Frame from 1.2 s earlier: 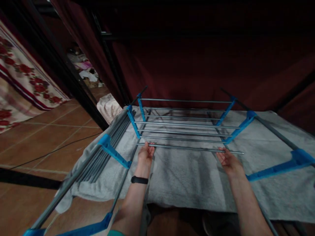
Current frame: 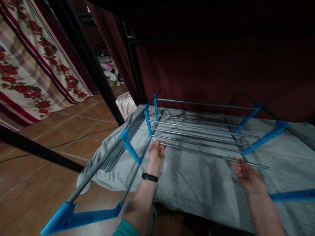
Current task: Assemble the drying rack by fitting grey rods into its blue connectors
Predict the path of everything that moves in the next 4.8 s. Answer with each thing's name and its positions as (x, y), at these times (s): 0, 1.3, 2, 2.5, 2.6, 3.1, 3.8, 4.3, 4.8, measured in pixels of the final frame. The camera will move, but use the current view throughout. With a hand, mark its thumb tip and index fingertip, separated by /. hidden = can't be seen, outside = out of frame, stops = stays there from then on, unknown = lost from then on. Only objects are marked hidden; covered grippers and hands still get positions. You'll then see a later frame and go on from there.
grey metal rod: (198, 152) (189, 150) (184, 149) (190, 150) (187, 148) (172, 138) (186, 140) (197, 142) (186, 147)
left hand: (158, 141)/(158, 143) (167, 145)/(166, 144) (176, 147)/(175, 146) (188, 149)/(186, 147) (191, 149)/(190, 147) (192, 147)/(192, 141) unknown

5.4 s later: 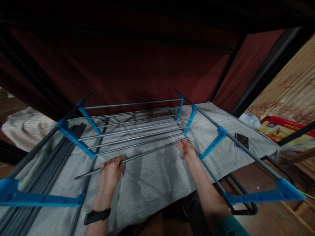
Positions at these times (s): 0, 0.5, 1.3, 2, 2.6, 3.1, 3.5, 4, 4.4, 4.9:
grey metal rod: (142, 155) (142, 155) (148, 155) (153, 154) (153, 153) stops
left hand: (122, 163)/(125, 161) (121, 164)/(124, 162) (122, 167)/(126, 165) (119, 168)/(126, 166) (106, 170)/(104, 167) (102, 164)/(97, 161) (99, 163)/(91, 163) (100, 161)/(96, 166) (99, 161)/(97, 167) (99, 162)/(99, 163)
right hand: (181, 139)/(183, 140) (183, 139)/(185, 140) (187, 142)/(187, 141) (191, 143)/(190, 141) stops

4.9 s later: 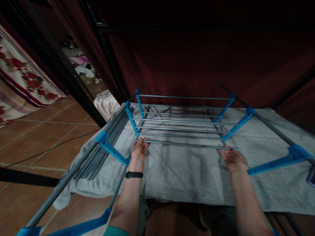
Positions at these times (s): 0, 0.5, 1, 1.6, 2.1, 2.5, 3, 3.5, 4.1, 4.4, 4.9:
grey metal rod: (184, 145) (182, 143) (179, 143) (176, 143) (175, 143) (175, 142) (177, 142) (179, 142) (182, 143) (185, 143) (190, 144)
left hand: (142, 138)/(142, 140) (149, 141)/(150, 140) (154, 143)/(154, 140) (152, 142)/(152, 142) (153, 140)/(152, 142) (153, 140)/(152, 141) (154, 141)/(153, 141) (156, 142)/(155, 141) (158, 143)/(157, 142) (153, 141)/(153, 141) (154, 141)/(155, 140)
right hand: (231, 151)/(230, 148) (224, 147)/(226, 145) (219, 145)/(221, 144) (221, 145)/(223, 144) (223, 144)/(224, 145) (222, 143)/(224, 145) (221, 144)/(223, 144) (217, 143)/(219, 143) (212, 143)/(214, 144) (214, 145)/(216, 144) (213, 146)/(214, 145)

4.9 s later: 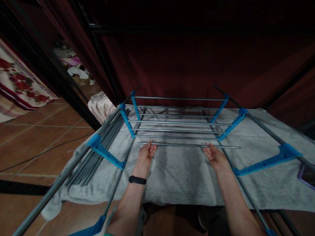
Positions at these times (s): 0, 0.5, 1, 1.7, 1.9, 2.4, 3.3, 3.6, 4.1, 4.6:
grey metal rod: (187, 145) (189, 146) (191, 146) (192, 145) (191, 146) (189, 145) (181, 145) (179, 145) (173, 144) (166, 143)
left hand: (150, 143)/(151, 142) (153, 143)/(152, 143) (150, 141)/(148, 144) (151, 141)/(149, 142) (152, 142)/(149, 142) (154, 142)/(151, 143) (146, 142)/(144, 143) (149, 143)/(148, 143) (153, 144)/(151, 144) (148, 144)/(147, 143)
right hand: (210, 146)/(210, 145) (208, 146)/(209, 146) (210, 146)/(212, 146) (212, 146)/(212, 147) (211, 146)/(212, 147) (209, 146)/(211, 146) (215, 148)/(215, 147) (212, 147)/(215, 147) (206, 147)/(209, 146) (214, 145)/(216, 147)

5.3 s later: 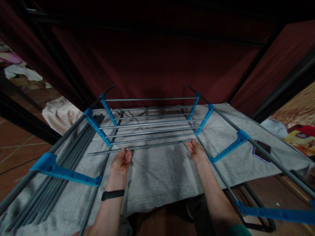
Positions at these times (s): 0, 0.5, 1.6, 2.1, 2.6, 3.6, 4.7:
grey metal rod: (146, 146) (146, 146) (153, 148) (142, 146) (153, 145) (157, 146) (160, 144)
left hand: (125, 150)/(124, 149) (125, 151)/(123, 150) (117, 148)/(117, 150) (110, 143)/(108, 140) (110, 150)/(107, 143) (117, 147)/(115, 150) unknown
right hand: (191, 141)/(193, 140) (191, 139)/(194, 140) (196, 147)/(198, 144) unknown

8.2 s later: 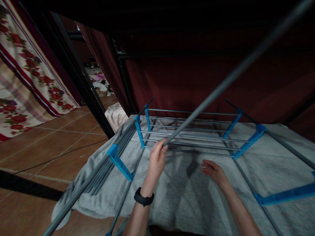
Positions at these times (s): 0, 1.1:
grey metal rod: (188, 122) (180, 156)
left hand: (167, 146)/(168, 141) (167, 158)/(171, 156)
right hand: (204, 167)/(205, 163) (230, 156)/(231, 155)

